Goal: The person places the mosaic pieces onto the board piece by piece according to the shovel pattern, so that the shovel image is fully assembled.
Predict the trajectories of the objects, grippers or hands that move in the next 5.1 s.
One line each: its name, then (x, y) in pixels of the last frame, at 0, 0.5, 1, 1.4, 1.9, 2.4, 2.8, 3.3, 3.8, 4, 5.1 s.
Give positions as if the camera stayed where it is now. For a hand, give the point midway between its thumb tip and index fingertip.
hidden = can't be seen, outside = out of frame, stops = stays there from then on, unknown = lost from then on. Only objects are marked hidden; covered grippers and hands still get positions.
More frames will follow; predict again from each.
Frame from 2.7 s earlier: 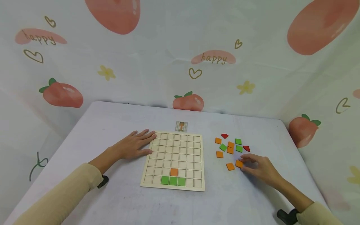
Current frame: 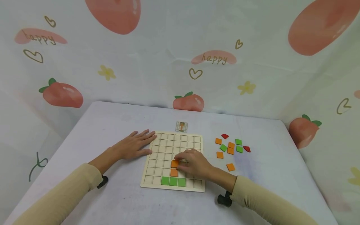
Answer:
orange square tile: (231, 167) (231, 167) (231, 167) (231, 167) (231, 167) (231, 167) (231, 167) (227, 165) (213, 155) (206, 151) (177, 156)
right hand: (173, 165) (173, 165) (173, 166) (185, 163) (219, 161) (230, 167) (230, 167) (228, 164) (213, 156) (207, 152) (176, 156)

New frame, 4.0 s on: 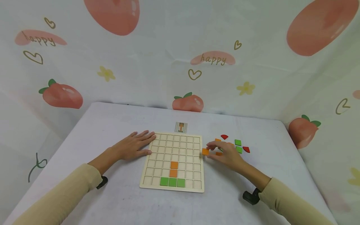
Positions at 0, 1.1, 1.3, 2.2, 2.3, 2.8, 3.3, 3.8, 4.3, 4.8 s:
orange square tile: (205, 151) (176, 157) stops
orange square tile: (219, 154) (219, 154) (219, 154) (219, 154) (219, 154) (219, 154) (219, 154) (219, 156) (219, 155) (209, 148)
right hand: (206, 153) (175, 156) (174, 157) (173, 158) (173, 158) (192, 152) (217, 154) (220, 156) (219, 156) (209, 149)

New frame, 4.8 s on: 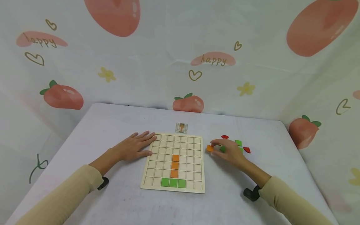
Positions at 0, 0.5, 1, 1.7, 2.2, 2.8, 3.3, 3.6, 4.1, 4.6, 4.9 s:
orange square tile: (210, 148) (195, 144) (180, 149) (175, 151) stops
right hand: (210, 149) (194, 145) (179, 150) (174, 152) (174, 152) (174, 151) (174, 151) (178, 151) (209, 146) (231, 149) (234, 152)

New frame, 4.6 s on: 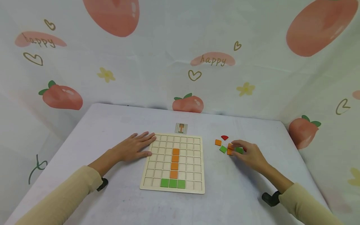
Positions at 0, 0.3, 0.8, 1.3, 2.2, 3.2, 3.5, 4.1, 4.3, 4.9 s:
orange square tile: (230, 152) (230, 152) (230, 154) (230, 154) (215, 148) (184, 152) stops
right hand: (230, 150) (233, 152) (232, 154) (231, 154) (215, 148) (183, 153) (181, 152) (181, 152) (184, 152) (221, 143)

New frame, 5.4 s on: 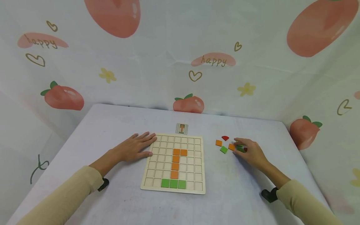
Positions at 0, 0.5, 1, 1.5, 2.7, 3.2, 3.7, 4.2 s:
orange square tile: (231, 147) (231, 147) (232, 147) (228, 143) (187, 145) (174, 149) (170, 151) (169, 151)
right hand: (233, 146) (233, 146) (233, 146) (229, 142) (186, 144) (173, 149) (168, 150) (167, 151)

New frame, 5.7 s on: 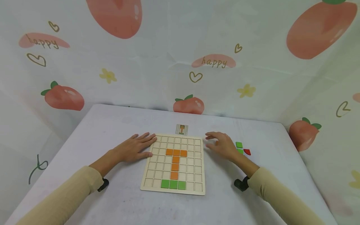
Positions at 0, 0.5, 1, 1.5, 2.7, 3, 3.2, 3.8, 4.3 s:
orange square tile: hidden (219, 144) (217, 142) (214, 142) (184, 143) (180, 144) (178, 145) stops
right hand: (204, 141) (219, 143) (217, 141) (214, 141) (182, 142) (178, 144) (176, 145) stops

